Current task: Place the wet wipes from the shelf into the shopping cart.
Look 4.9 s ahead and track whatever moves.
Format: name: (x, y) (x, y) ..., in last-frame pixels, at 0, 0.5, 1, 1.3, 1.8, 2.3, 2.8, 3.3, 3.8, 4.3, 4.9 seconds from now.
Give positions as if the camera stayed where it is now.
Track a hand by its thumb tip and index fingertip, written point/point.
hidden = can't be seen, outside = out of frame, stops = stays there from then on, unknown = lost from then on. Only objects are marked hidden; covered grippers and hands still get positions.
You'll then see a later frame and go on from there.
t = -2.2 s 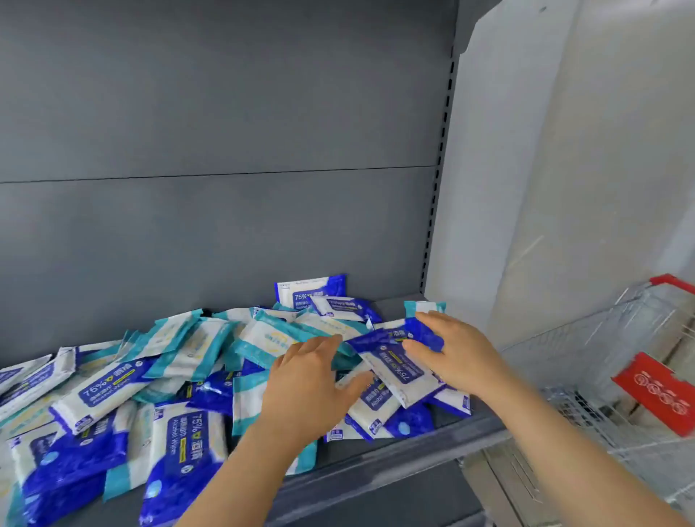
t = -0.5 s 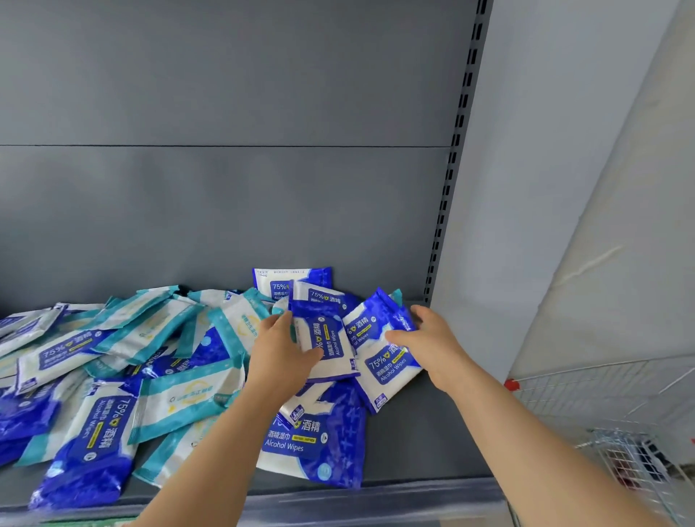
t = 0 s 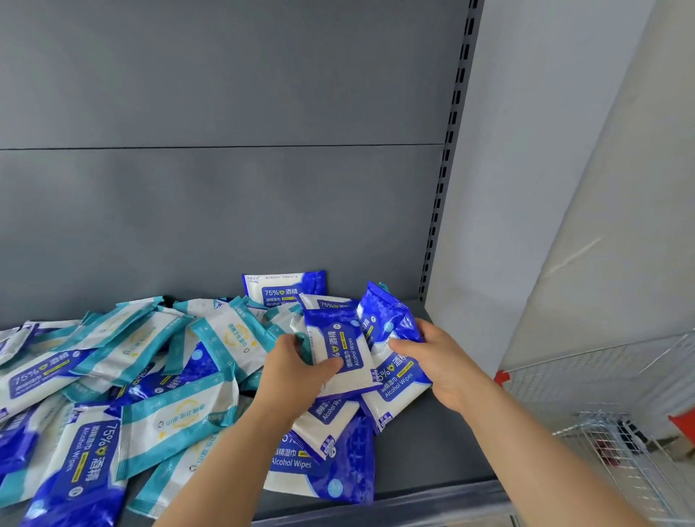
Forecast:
bunch of mostly blue wet wipe packs: (358, 359) (362, 353) (478, 337) (637, 355) outside (589, 421) (549, 454) (550, 465) stops
left hand: (339, 354)/(310, 340) (345, 340)/(316, 316) (457, 324)/(423, 294) (604, 337)/(558, 311) (674, 377)/(631, 359) (578, 417)/(552, 405) (538, 457)/(519, 451) (560, 408)/(546, 403) (586, 363)/(556, 357) (420, 441)/(382, 416) (247, 347)/(207, 326)
right hand: (383, 340)/(390, 328) (402, 338)/(400, 321) (519, 328)/(512, 309) (668, 349)/(660, 336) outside (600, 421)/(595, 419) (560, 457)/(561, 458) (583, 413)/(576, 404) (598, 346)/(575, 331) (463, 414)/(431, 363) (331, 330)/(327, 313)

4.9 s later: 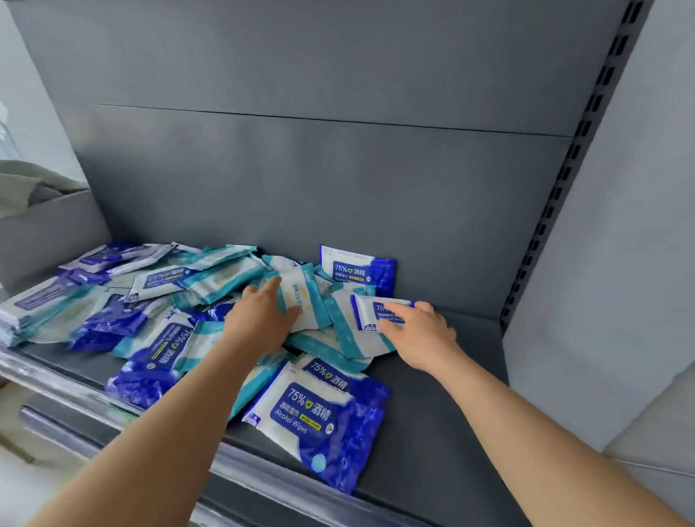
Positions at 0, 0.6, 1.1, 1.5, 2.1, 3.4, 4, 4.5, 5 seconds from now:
bunch of blue and teal wet wipe packs: (339, 310) (323, 298) (298, 346) (298, 345) (320, 384) (685, 457) outside outside outside
left hand: (301, 306)/(277, 279) (271, 250)/(275, 255) (245, 344)/(245, 337) (248, 333)/(250, 316) (272, 359)/(253, 367) (634, 415)/(594, 381) outside outside/(651, 513) outside
right hand: (382, 318)/(385, 302) (344, 331)/(370, 315) (328, 340)/(347, 334) (320, 338)/(343, 337) (350, 394)/(377, 391) outside outside outside outside

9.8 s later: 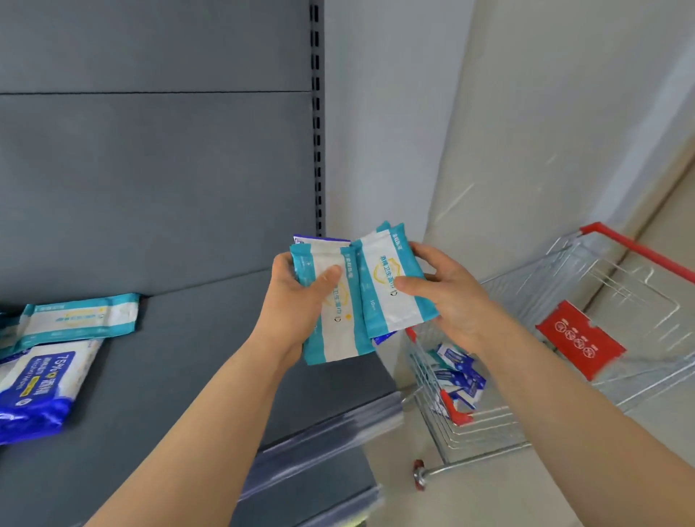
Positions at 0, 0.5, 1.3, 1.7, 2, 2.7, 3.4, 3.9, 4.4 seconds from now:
bunch of mostly teal wet wipe packs: (361, 293) (504, 308) (468, 393) (466, 426) (470, 421) stops
bunch of teal and blue wet wipe packs: hidden hidden hidden hidden hidden hidden (32, 350) (32, 350) (15, 346)
left hand: (336, 264)/(315, 254) (500, 284)/(479, 278) (460, 371)/(451, 369) (459, 403)/(448, 406) (458, 390)/(446, 396) (471, 285)/(451, 283) (120, 418)/(82, 402) outside outside
right hand: (393, 286)/(395, 249) (540, 302)/(538, 277) (487, 378)/(482, 375) (487, 406)/(483, 405) (482, 390)/(480, 385) (481, 274)/(465, 262) (219, 343)/(192, 302) (86, 317)/(98, 297) (74, 345)/(111, 302)

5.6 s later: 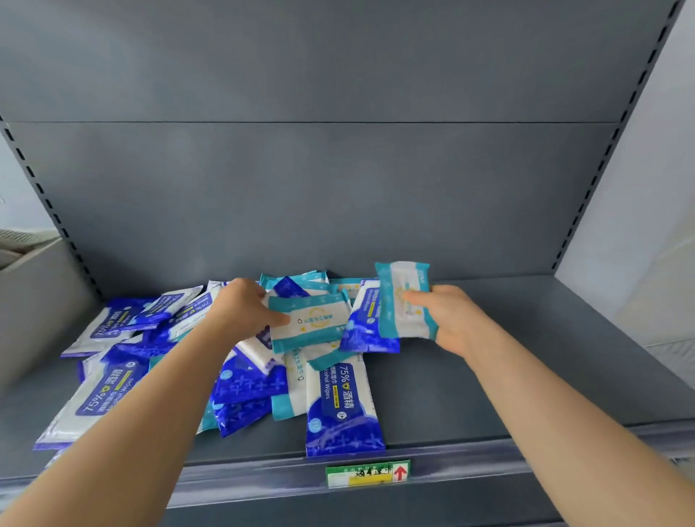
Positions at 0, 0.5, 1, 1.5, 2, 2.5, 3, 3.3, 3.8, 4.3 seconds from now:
bunch of teal and blue wet wipe packs: (353, 315) (340, 321) (361, 370) (424, 340) outside outside outside (665, 415) (636, 434) outside
left hand: (286, 318)/(264, 296) (290, 301)/(293, 294) (338, 346)/(329, 336) (420, 330)/(395, 306) outside/(688, 316) outside outside/(686, 370) (646, 410)/(635, 408) (618, 431)/(603, 434) (670, 373)/(653, 367)
right hand: (398, 302)/(397, 300) (370, 309)/(375, 303) (380, 350)/(390, 336) (453, 314)/(457, 298) outside outside outside (675, 415)/(674, 411) (646, 429)/(643, 423) (684, 368)/(668, 360)

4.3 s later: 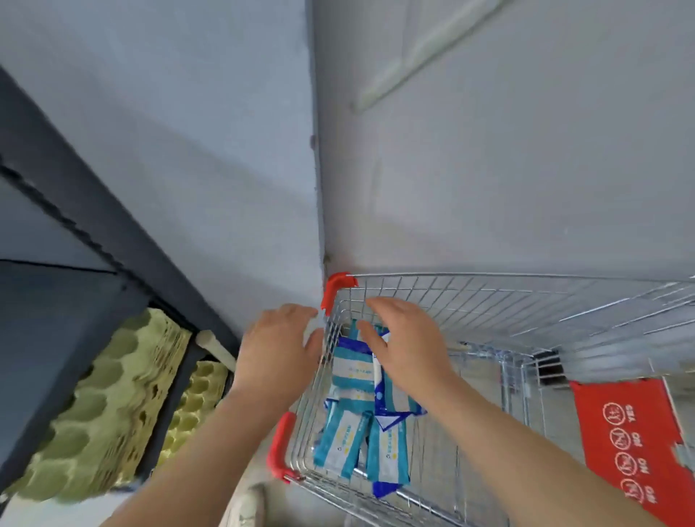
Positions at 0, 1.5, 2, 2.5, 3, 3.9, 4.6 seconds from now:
right hand: (358, 321)/(363, 302) outside outside outside outside outside outside

